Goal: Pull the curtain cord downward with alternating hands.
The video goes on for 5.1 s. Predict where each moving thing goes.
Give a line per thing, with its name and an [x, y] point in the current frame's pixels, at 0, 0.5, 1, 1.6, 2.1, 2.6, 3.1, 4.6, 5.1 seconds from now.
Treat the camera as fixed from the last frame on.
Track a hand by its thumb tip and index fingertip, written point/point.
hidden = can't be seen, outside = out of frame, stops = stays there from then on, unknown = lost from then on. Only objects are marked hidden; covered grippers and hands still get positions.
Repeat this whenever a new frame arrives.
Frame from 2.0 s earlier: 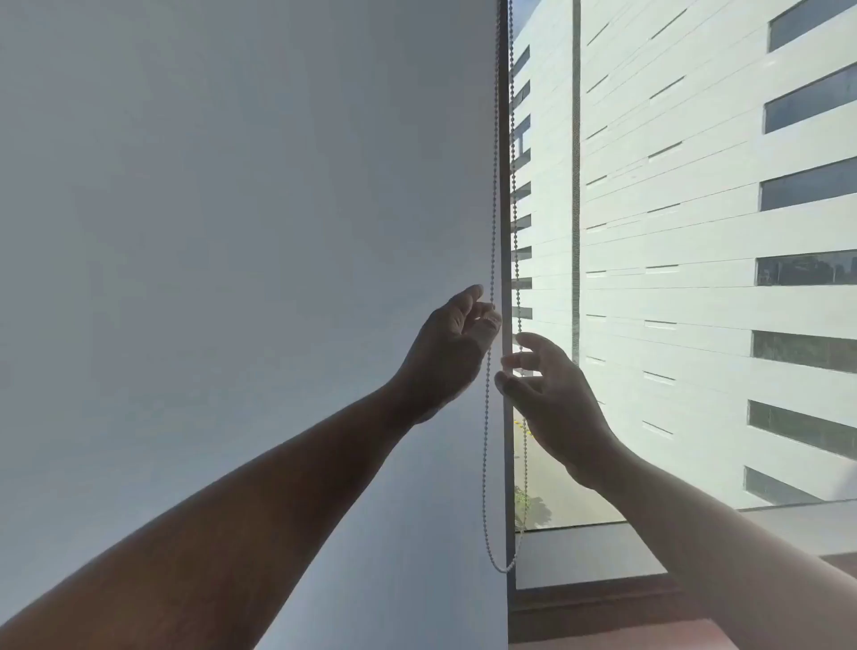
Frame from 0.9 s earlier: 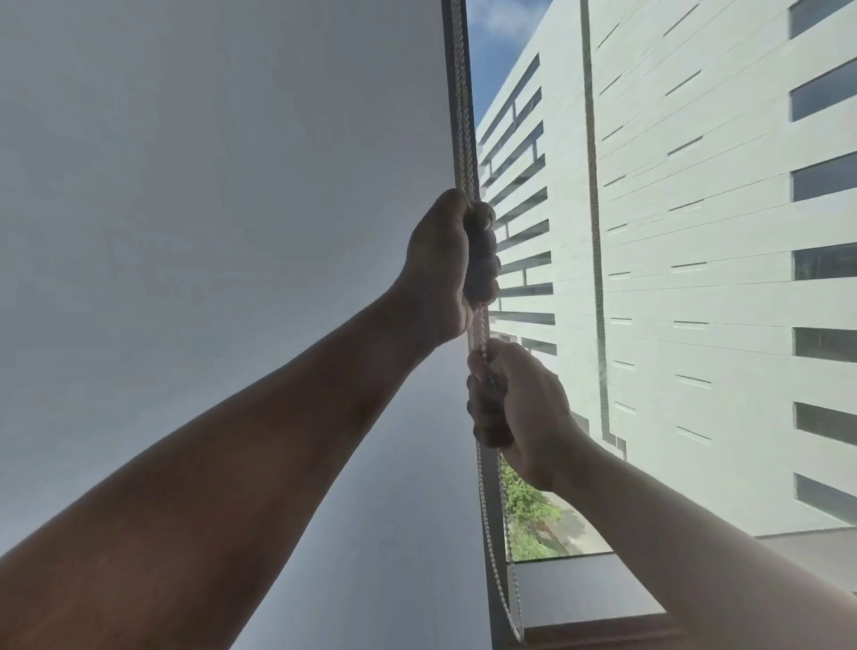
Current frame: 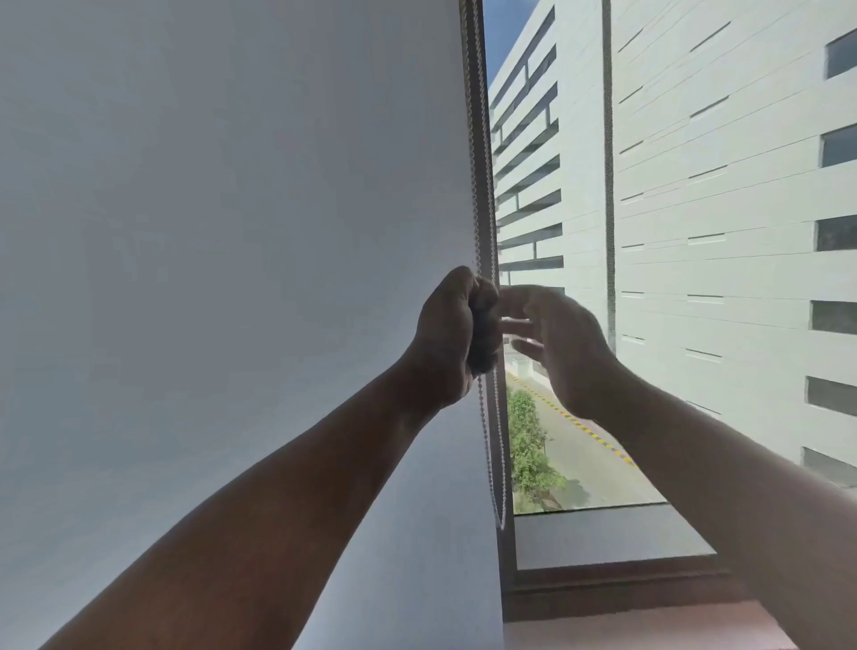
beaded blind cord loop: [482, 328] [477, 268] [485, 272] [479, 226] [478, 305] [436, 303] [440, 245] [449, 229] [449, 253]
gray roller blind: [238, 315] [210, 292] [224, 280] [218, 222] [232, 269] [205, 282] [153, 239] [151, 188] [165, 238]
left hand: [474, 297]/[465, 311] [482, 300]/[461, 310] [465, 338]/[492, 359] [472, 126]/[515, 116] [463, 230]/[445, 230] [430, 278]/[408, 286] [445, 269]/[427, 290] [436, 124]/[408, 134] [447, 270]/[434, 298]
right hand: [523, 312]/[492, 312] [481, 193]/[466, 171] [484, 278]/[487, 269] [484, 272]/[491, 271] [483, 346]/[488, 357] [485, 276]/[458, 276] [446, 172]/[413, 150] [457, 279]/[462, 282] [456, 405]/[442, 420]

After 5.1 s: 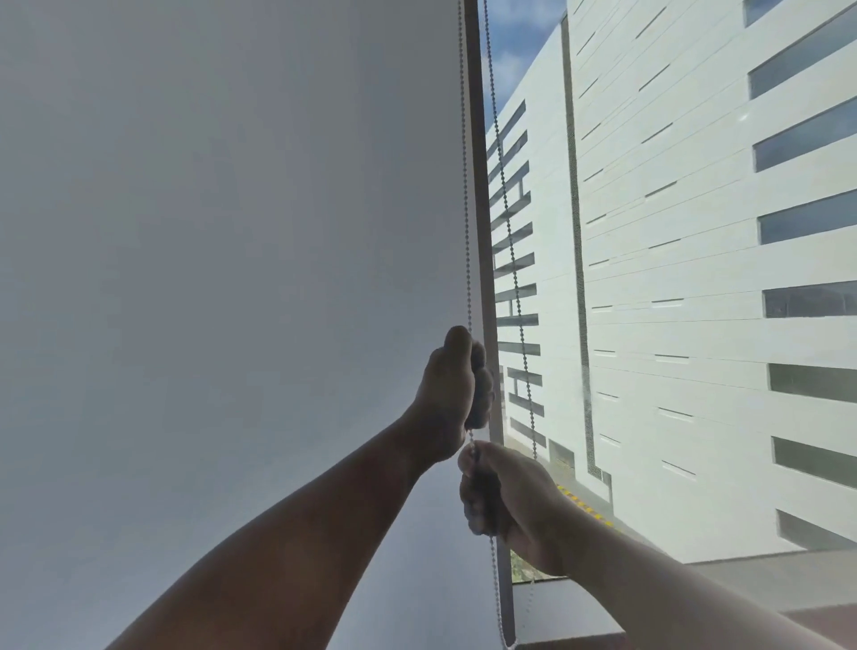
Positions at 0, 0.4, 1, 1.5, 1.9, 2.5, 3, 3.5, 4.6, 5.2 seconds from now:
beaded blind cord loop: [470, 335] [470, 310] [462, 283] [463, 312] [481, 284] [477, 263] [469, 297] [457, 297] [474, 305] [477, 291]
gray roller blind: [241, 322] [225, 286] [199, 271] [199, 271] [214, 273] [259, 234] [264, 276] [249, 275] [261, 282] [244, 266]
left hand: [467, 348]/[460, 375] [468, 351]/[457, 375] [462, 351]/[445, 374] [463, 353]/[450, 374] [459, 333]/[484, 364] [477, 189]/[497, 179] [467, 298]/[447, 304] [458, 338]/[440, 353] [480, 399]/[463, 416] [468, 334]/[476, 342]
right hand: [474, 470]/[463, 485] [490, 269]/[468, 256] [454, 254]/[413, 249] [464, 261]/[458, 248] [483, 275]/[480, 265] [478, 305]/[486, 313] [477, 402]/[485, 414] [503, 368]/[478, 378] [475, 321]/[480, 306] [476, 339]/[483, 339]

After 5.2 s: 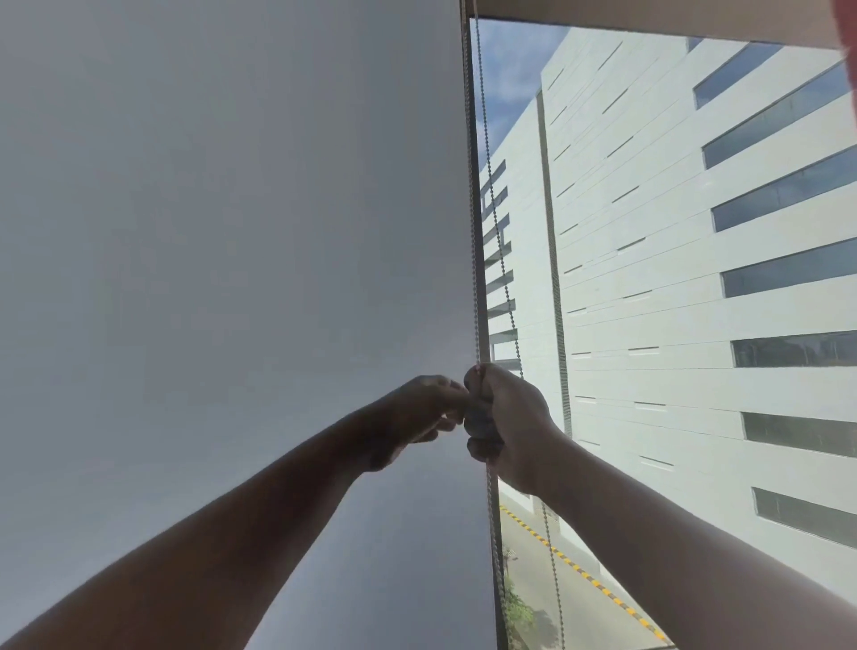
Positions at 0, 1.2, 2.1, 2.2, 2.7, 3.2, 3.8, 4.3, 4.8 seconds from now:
beaded blind cord loop: [479, 348] [467, 373] [481, 366] [480, 361] [469, 355] [473, 374] [477, 384] [475, 374] [482, 371]
gray roller blind: [238, 322] [249, 354] [199, 339] [199, 339] [199, 339] [199, 339] [204, 356] [201, 354] [210, 327]
left hand: [469, 394]/[477, 402] [465, 372]/[455, 403] [484, 415]/[475, 453] [481, 416]/[470, 452] [472, 418]/[460, 451] [471, 420]/[457, 453] [476, 417]/[459, 451] [478, 468]/[469, 515] [453, 356]/[482, 367]
right hand: [477, 399]/[486, 400] [472, 486]/[479, 504] [479, 327]/[439, 326] [474, 323]/[434, 321] [465, 313]/[421, 303] [470, 320]/[465, 312] [476, 338]/[469, 329] [477, 396]/[482, 393] [484, 438]/[495, 449]

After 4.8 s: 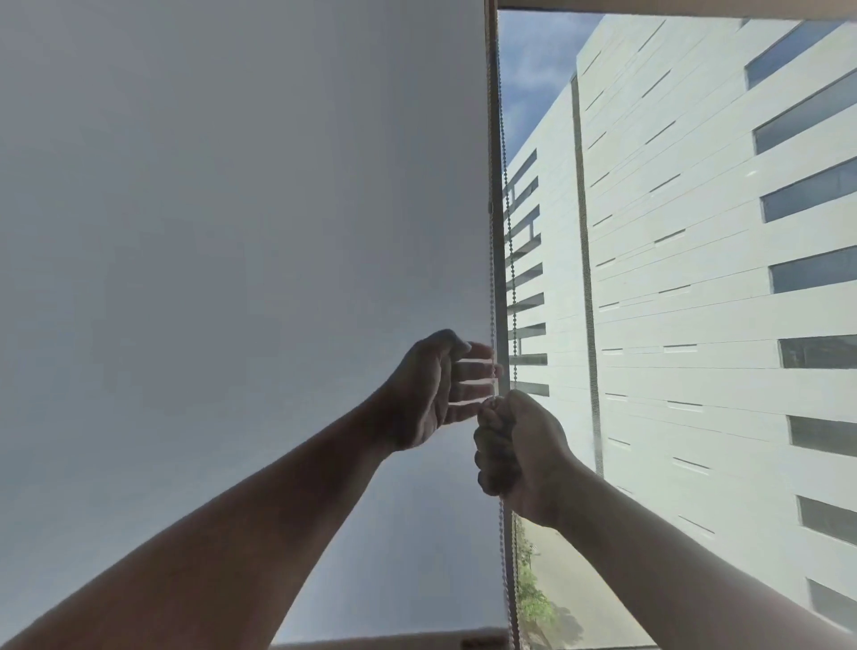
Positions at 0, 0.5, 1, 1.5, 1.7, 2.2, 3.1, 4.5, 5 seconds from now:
beaded blind cord loop: [495, 362] [501, 334] [489, 354] [476, 341] [490, 327] [483, 316] [487, 277] [503, 348] [488, 355]
gray roller blind: [248, 316] [268, 289] [264, 307] [231, 284] [216, 271] [216, 271] [252, 242] [283, 260] [263, 260]
left hand: [468, 347]/[497, 359] [505, 305]/[520, 318] [487, 357]/[469, 373] [476, 400]/[462, 427] [490, 397]/[475, 423] [484, 401]/[465, 426] [479, 170]/[513, 172] [498, 381]/[483, 392] [493, 377]/[475, 393]
right hand: [496, 426]/[506, 436] [500, 424]/[510, 438] [490, 471]/[505, 490] [510, 422]/[478, 435] [513, 309]/[471, 306] [481, 285]/[469, 274] [488, 280]/[505, 279] [503, 306]/[477, 292] [492, 299]/[476, 284]

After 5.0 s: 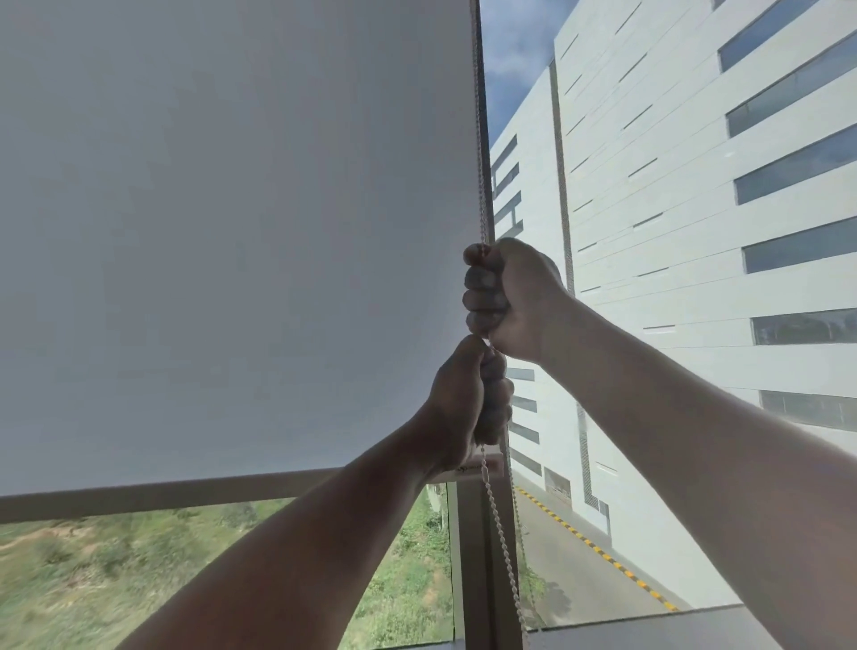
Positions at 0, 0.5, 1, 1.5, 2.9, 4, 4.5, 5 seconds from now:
beaded blind cord loop: [485, 338] [501, 324] [488, 300] [504, 310] [479, 364] [487, 379] [490, 386] [474, 364]
gray roller blind: [241, 241] [243, 224] [253, 213] [280, 220] [249, 202] [245, 218] [254, 204] [250, 177]
left hand: [491, 361]/[472, 377] [516, 384]/[521, 414] [474, 187]/[507, 190] [492, 192]/[477, 197] [482, 374]/[486, 415] [490, 398]/[470, 429] [500, 474]/[503, 523] [475, 293]/[519, 296]
right hand: [487, 280]/[471, 263] [510, 301]/[502, 290] [483, 278]/[498, 287] [502, 316]/[508, 322] [505, 347]/[476, 343] [484, 329]/[482, 317] [490, 404]/[490, 407] [471, 405]/[483, 413]

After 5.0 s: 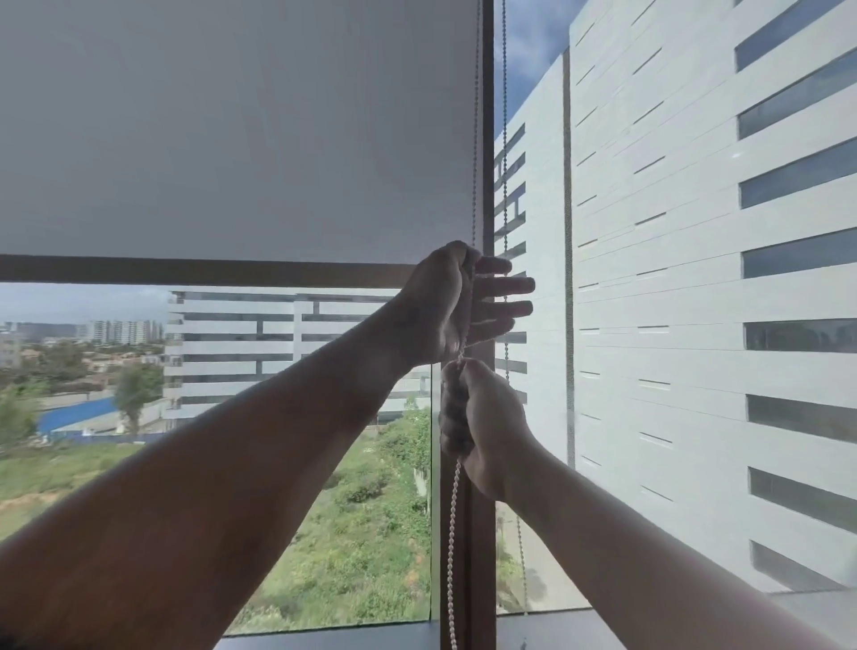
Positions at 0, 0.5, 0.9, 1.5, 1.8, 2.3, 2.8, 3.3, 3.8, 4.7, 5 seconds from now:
beaded blind cord loop: [463, 348] [474, 368] [478, 376] [483, 338] [477, 344] [479, 373] [485, 398] [487, 389] [481, 392] [491, 376] [488, 386]
gray roller blind: [238, 138] [260, 151] [264, 143] [245, 121] [227, 104] [213, 108] [245, 114] [250, 88] [261, 89] [235, 68] [208, 76]
left hand: [469, 276]/[514, 282] [478, 283]/[456, 296] [477, 366]/[475, 394] [482, 353]/[474, 392] [476, 357]/[466, 392] [480, 400]/[467, 444] [479, 438]/[491, 456] [493, 311]/[547, 325] [484, 320]/[459, 331] [489, 378]/[481, 438] [488, 394]/[472, 435]
right hand: [458, 390]/[469, 398] [469, 396]/[478, 412] [466, 481]/[473, 497] [489, 275]/[457, 260] [474, 275]/[449, 265] [479, 330]/[481, 329] [486, 423]/[485, 433] [482, 398]/[496, 439] [475, 426]/[495, 459] [492, 308]/[454, 301] [487, 317]/[488, 312]

